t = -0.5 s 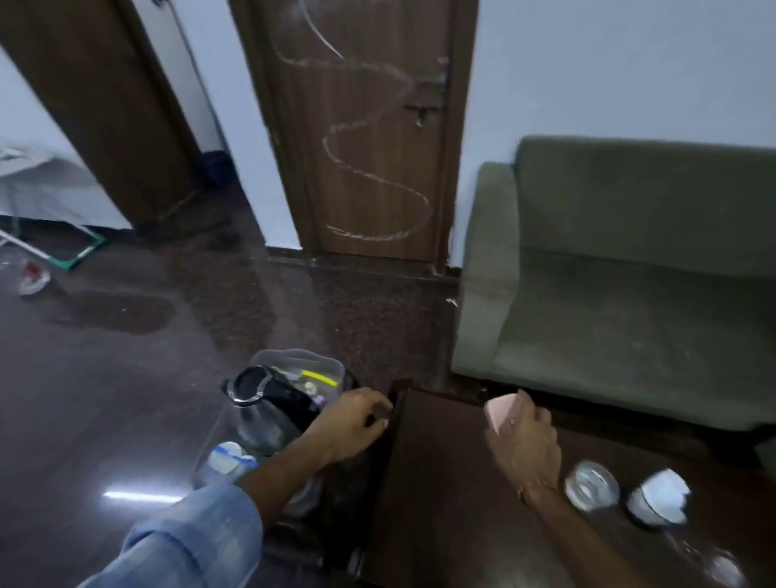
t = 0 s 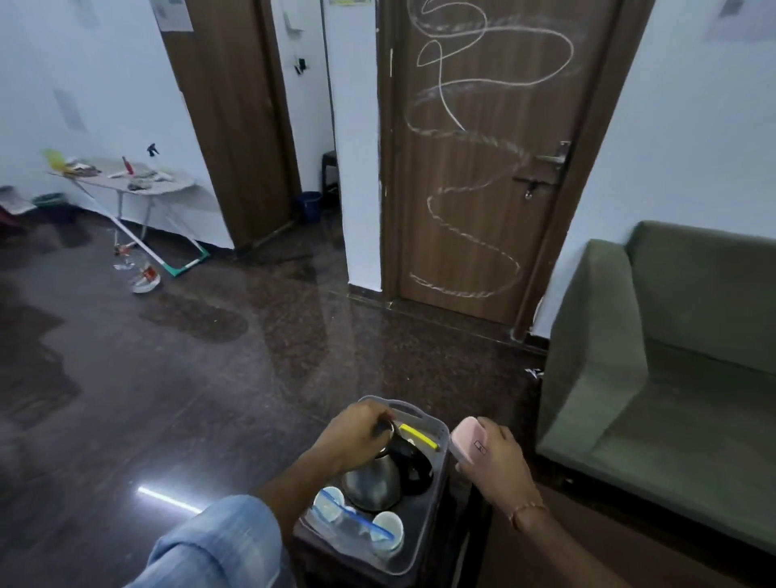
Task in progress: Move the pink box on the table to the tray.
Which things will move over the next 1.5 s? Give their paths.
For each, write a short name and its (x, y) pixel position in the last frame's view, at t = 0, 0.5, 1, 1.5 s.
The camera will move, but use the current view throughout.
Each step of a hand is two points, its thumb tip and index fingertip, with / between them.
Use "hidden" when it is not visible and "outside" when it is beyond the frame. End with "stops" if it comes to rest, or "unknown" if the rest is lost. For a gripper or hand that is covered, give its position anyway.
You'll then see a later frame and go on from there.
small pink box: (469, 439) (430, 412) (397, 402) (372, 411)
left hand: (387, 431)/(395, 423) (358, 408)/(363, 398) (351, 401)/(361, 396) (349, 408)/(359, 401)
right hand: (455, 462)/(473, 420) (420, 430)/(435, 399) (393, 417)/(400, 390) (371, 424)/(375, 399)

